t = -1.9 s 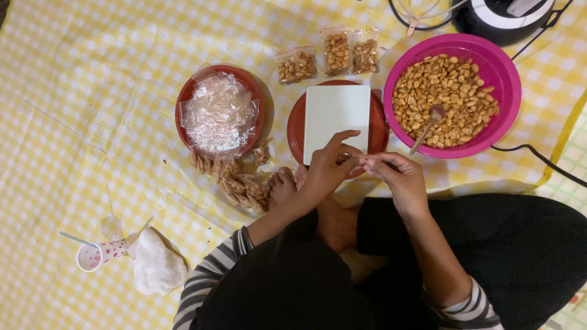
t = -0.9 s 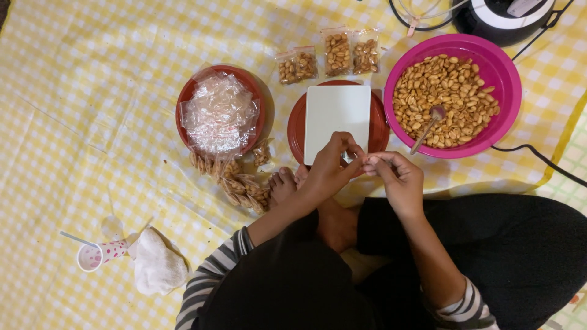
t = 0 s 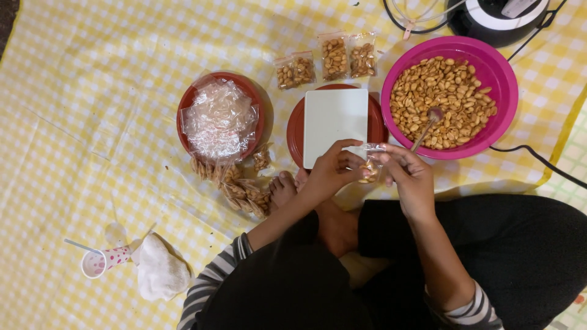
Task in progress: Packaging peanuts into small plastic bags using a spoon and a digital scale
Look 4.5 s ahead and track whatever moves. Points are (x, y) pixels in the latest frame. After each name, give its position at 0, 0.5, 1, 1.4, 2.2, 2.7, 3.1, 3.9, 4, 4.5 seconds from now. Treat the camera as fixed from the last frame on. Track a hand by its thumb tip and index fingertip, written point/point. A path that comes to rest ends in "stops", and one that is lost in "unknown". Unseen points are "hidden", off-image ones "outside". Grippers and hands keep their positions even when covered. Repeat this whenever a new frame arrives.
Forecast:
small sealed bag of peanuts: (369, 163) (368, 160) (363, 162) (364, 163) (365, 163) (365, 160) (364, 160) (362, 155) (362, 155) (336, 117)
left hand: (368, 175)/(361, 144) (365, 173)/(360, 148) (364, 175)/(360, 154) (362, 169)/(360, 159) (362, 162)/(361, 156) (364, 172)/(359, 149) (367, 180)/(362, 154) (359, 163)/(356, 150) (360, 162)/(355, 149) (330, 124)/(326, 113)
right hand: (384, 155)/(383, 146) (364, 174)/(369, 157) (367, 171)/(370, 159) (370, 166)/(370, 158) (370, 167)/(371, 160) (369, 163)/(377, 150) (368, 163)/(382, 143) (365, 168)/(375, 148) (365, 169)/(375, 146) (370, 166)/(383, 135)

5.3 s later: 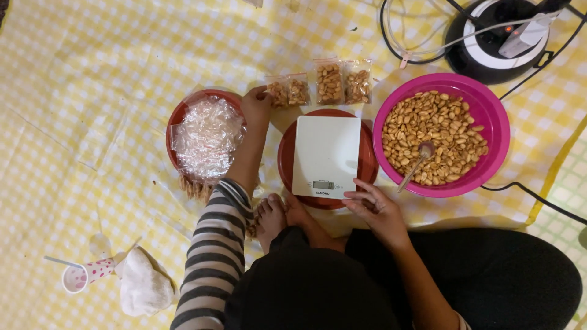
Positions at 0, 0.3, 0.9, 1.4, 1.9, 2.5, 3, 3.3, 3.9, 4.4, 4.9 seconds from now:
small open bag of peanuts: (253, 195) (253, 195) (253, 195) (253, 195) (253, 195) (253, 195) (267, 186) (269, 186) (302, 173) (331, 162) (331, 162)
left hand: (272, 96)/(267, 89) (271, 95)/(264, 87) (268, 100)/(264, 91) (295, 103)/(297, 93) (286, 126)/(286, 113) (266, 210)/(256, 193) (274, 183)/(261, 172) (277, 187)/(267, 174) (340, 167)/(353, 155) (322, 149)/(316, 147) (301, 185)/(295, 191)
right hand: (349, 206)/(355, 179) (349, 205)/(355, 179) (350, 205)/(354, 180) (350, 204)/(355, 180) (353, 205)/(358, 179) (363, 215)/(366, 188) (366, 214)/(370, 188) (379, 209)/(385, 185) (427, 205)/(437, 187) (435, 209)/(442, 193) (374, 217)/(373, 204)

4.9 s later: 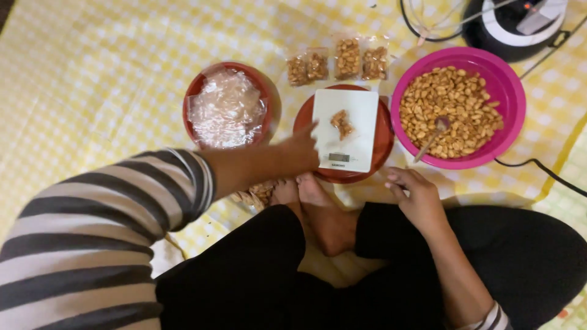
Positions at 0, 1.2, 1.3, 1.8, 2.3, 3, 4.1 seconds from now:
left hand: (315, 155)/(309, 161) (276, 179)/(268, 179) (274, 178)/(268, 179) (278, 173)/(272, 176) (276, 169)/(273, 171) (276, 177)/(271, 180) (282, 176)/(276, 178)
right hand: (387, 185)/(387, 172) (391, 179)/(389, 168) (390, 178)/(388, 168) (391, 179)/(387, 170) (383, 178)/(382, 171) (368, 147)/(364, 142) (369, 147)/(367, 142)

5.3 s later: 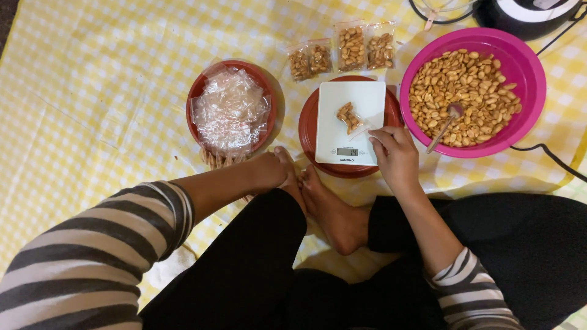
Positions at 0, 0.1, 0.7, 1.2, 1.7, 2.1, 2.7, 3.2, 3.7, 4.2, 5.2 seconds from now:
small open bag of peanuts: (351, 120) (351, 120) (351, 120) (350, 119) (348, 140) (368, 160) (375, 174) (372, 170) (365, 162) (362, 163) (366, 168)
metal spoon: (445, 126) (445, 126) (445, 126) (445, 126) (445, 126) (445, 126) (445, 126) (445, 126) (441, 122) (441, 157) (414, 157)
left hand: (275, 177)/(274, 169) (275, 177)/(275, 173) (270, 177)/(269, 175) (267, 175)/(267, 172) (315, 175)/(324, 143) (387, 179)/(375, 138) (395, 195)/(384, 157) (386, 182)/(377, 158) (376, 174)/(369, 160) (373, 175)/(367, 151) (380, 180)/(376, 151)
right hand: (373, 138)/(371, 133) (373, 137)/(370, 134) (373, 136)/(370, 135) (365, 137)/(364, 133) (356, 141)/(357, 137) (374, 161)/(381, 136) (389, 170)/(391, 153) (452, 126)/(457, 123) (436, 137)/(433, 128) (480, 154)/(462, 148) (444, 152)/(420, 152)

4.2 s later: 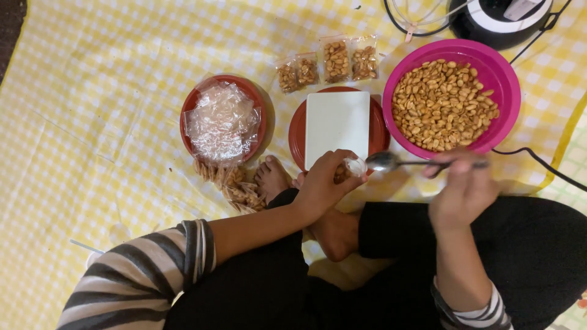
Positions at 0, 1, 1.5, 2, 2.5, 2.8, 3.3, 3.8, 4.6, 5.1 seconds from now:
small open bag of peanuts: (349, 170) (353, 175) (355, 176) (353, 177) (357, 175) (355, 172) (342, 143) (348, 112) (345, 118) (345, 118)
metal spoon: (424, 163) (399, 163) (392, 157) (389, 169) (393, 157) (403, 152) (466, 110) (464, 113) (466, 108) (462, 109)
left hand: (361, 181)/(355, 158) (367, 186)/(363, 157) (368, 191)/(366, 158) (367, 189)/(365, 154) (368, 189)/(368, 155) (367, 186)/(362, 154) (352, 149)/(343, 130) (352, 122)/(340, 99) (322, 132)/(310, 116) (321, 132)/(310, 117)
right hand: (461, 159)/(444, 154) (426, 158)/(405, 158) (417, 138)/(398, 149) (403, 162)/(392, 164) (419, 140)/(399, 149) (439, 134)/(417, 140) (477, 121)/(477, 111) (468, 123)/(469, 112) (475, 120)/(476, 108) (474, 119)/(471, 109)

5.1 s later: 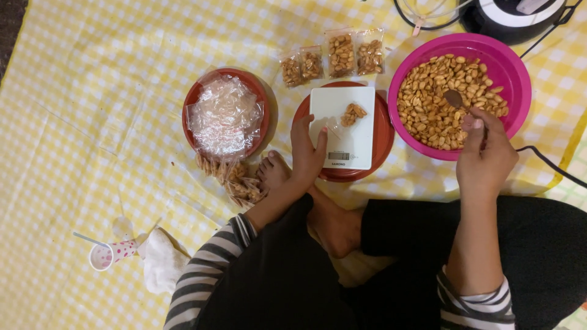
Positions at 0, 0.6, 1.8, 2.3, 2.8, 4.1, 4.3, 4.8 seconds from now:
small open bag of peanuts: (348, 117) (348, 117) (346, 154) (350, 157) (353, 159) (358, 141) (356, 129) (336, 118)
metal spoon: (468, 111) (465, 113) (398, 144) (393, 152) (393, 152) (465, 118) stops
left hand: (324, 132)/(313, 117) (341, 142)/(331, 111) (354, 137)/(365, 133) (356, 134)/(369, 141) (343, 170)/(371, 136) (359, 144)/(366, 118) (359, 142)/(364, 106) (329, 138)/(322, 109)
right hand: (479, 122)/(477, 112) (476, 125)/(473, 114) (441, 139)/(417, 137) (416, 153)/(402, 149) (417, 150)/(401, 149) (479, 123)/(475, 116) (475, 127)/(471, 117) (473, 123)/(470, 114)

